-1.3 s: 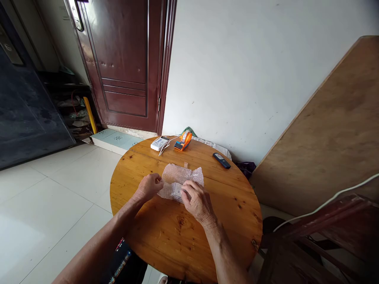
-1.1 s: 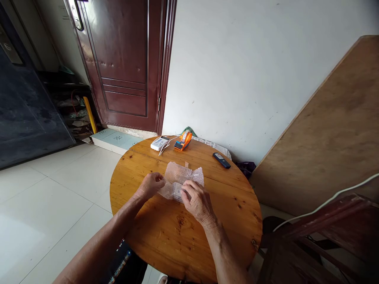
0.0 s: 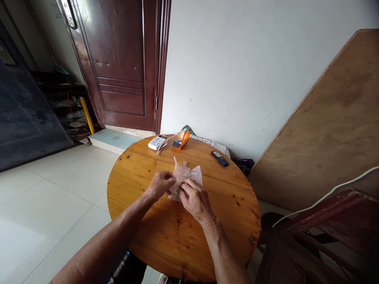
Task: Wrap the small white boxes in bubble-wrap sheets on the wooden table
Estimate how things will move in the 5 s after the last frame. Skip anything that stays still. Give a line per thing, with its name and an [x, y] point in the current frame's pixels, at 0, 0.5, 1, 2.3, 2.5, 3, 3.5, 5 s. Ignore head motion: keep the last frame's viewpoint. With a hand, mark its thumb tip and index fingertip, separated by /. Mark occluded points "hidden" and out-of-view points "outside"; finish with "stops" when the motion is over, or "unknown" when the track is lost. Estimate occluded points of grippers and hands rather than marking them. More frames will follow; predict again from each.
translucent bubble-wrap sheet: [184, 178] [185, 178] [186, 178] [186, 179] [187, 180] [189, 184] [188, 184] [183, 179]
left hand: [179, 179]/[174, 181] [176, 190]/[181, 192] [178, 190]/[182, 189] [178, 193]/[182, 191] [178, 192]/[183, 191] [179, 192]/[182, 192] stops
right hand: [182, 188]/[179, 192] [183, 190]/[179, 189] [189, 186]/[183, 185] [189, 190]/[186, 181] [191, 190]/[187, 184] [197, 192]/[198, 195] [199, 194]/[200, 196] [184, 182]/[186, 177]

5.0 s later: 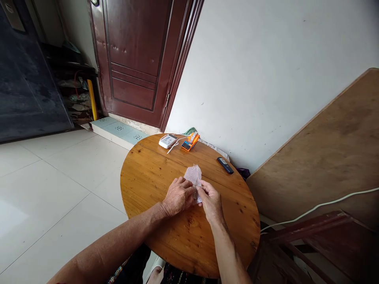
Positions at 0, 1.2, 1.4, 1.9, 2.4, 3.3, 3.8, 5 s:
translucent bubble-wrap sheet: [194, 181] [193, 181] [193, 180] [192, 184] [192, 184] [193, 183] [193, 179] [193, 191]
left hand: [191, 194]/[194, 193] [189, 192]/[195, 185] [188, 192]/[194, 186] [184, 187]/[187, 180] [188, 193]/[189, 181] [188, 194]/[195, 190] [188, 195]/[196, 190] [191, 188]/[189, 188]
right hand: [196, 185]/[196, 180] [198, 189]/[192, 182] [197, 196]/[191, 183] [193, 193]/[191, 182] [201, 193]/[199, 182] [204, 183]/[203, 177] [192, 177]/[193, 177] [193, 194]/[191, 192]

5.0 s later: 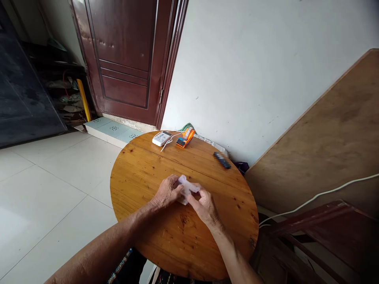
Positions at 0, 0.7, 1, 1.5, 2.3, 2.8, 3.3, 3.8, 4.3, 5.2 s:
left hand: [185, 185]/[183, 186] [185, 193]/[187, 176] [184, 191]/[181, 172] [182, 190]/[182, 187] [186, 192]/[187, 189] [184, 192]/[187, 189] [183, 191]/[184, 182] [185, 188]/[185, 187] [184, 191]/[184, 179] [183, 192]/[185, 178]
right hand: [186, 192]/[185, 190] [196, 185]/[195, 183] [194, 189]/[191, 188] [193, 187]/[190, 188] [192, 188]/[187, 189] [189, 183]/[188, 182] [185, 202]/[188, 189] [185, 196]/[187, 188] [190, 187]/[187, 191] [190, 179]/[189, 183]

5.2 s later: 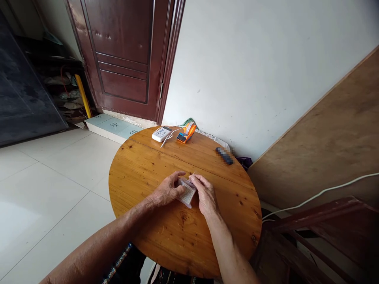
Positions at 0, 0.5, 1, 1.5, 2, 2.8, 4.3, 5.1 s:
left hand: [184, 189]/[186, 175] [184, 188]/[186, 176] [184, 186]/[186, 176] [183, 186]/[186, 176] [184, 185]/[185, 177] [184, 185]/[185, 179] [185, 184]/[186, 181] [186, 185]/[186, 182]
right hand: [191, 176]/[190, 179] [193, 177]/[190, 181] [190, 180]/[186, 181] [190, 180]/[187, 181] [189, 182]/[184, 184] [190, 183]/[185, 184] [189, 189]/[185, 191] [188, 187]/[185, 181]

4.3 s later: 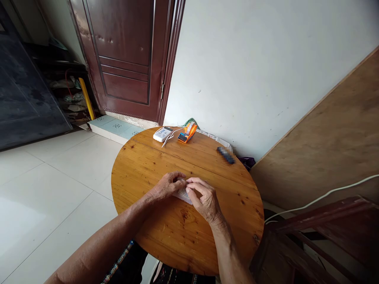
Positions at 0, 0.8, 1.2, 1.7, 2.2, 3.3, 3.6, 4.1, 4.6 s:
left hand: [185, 183]/[186, 180] [186, 184]/[186, 181] [187, 184]/[187, 180] [187, 184]/[187, 179] [185, 184]/[186, 177] [181, 179]/[182, 173] [181, 179]/[182, 175] [182, 183]/[184, 180] [182, 183]/[183, 176]
right hand: [189, 187]/[185, 190] [188, 186]/[185, 180] [190, 183]/[185, 179] [190, 184]/[185, 180] [193, 182]/[190, 179] [198, 178]/[196, 177] [196, 180]/[193, 179] [190, 183]/[186, 183] [189, 183]/[186, 183]

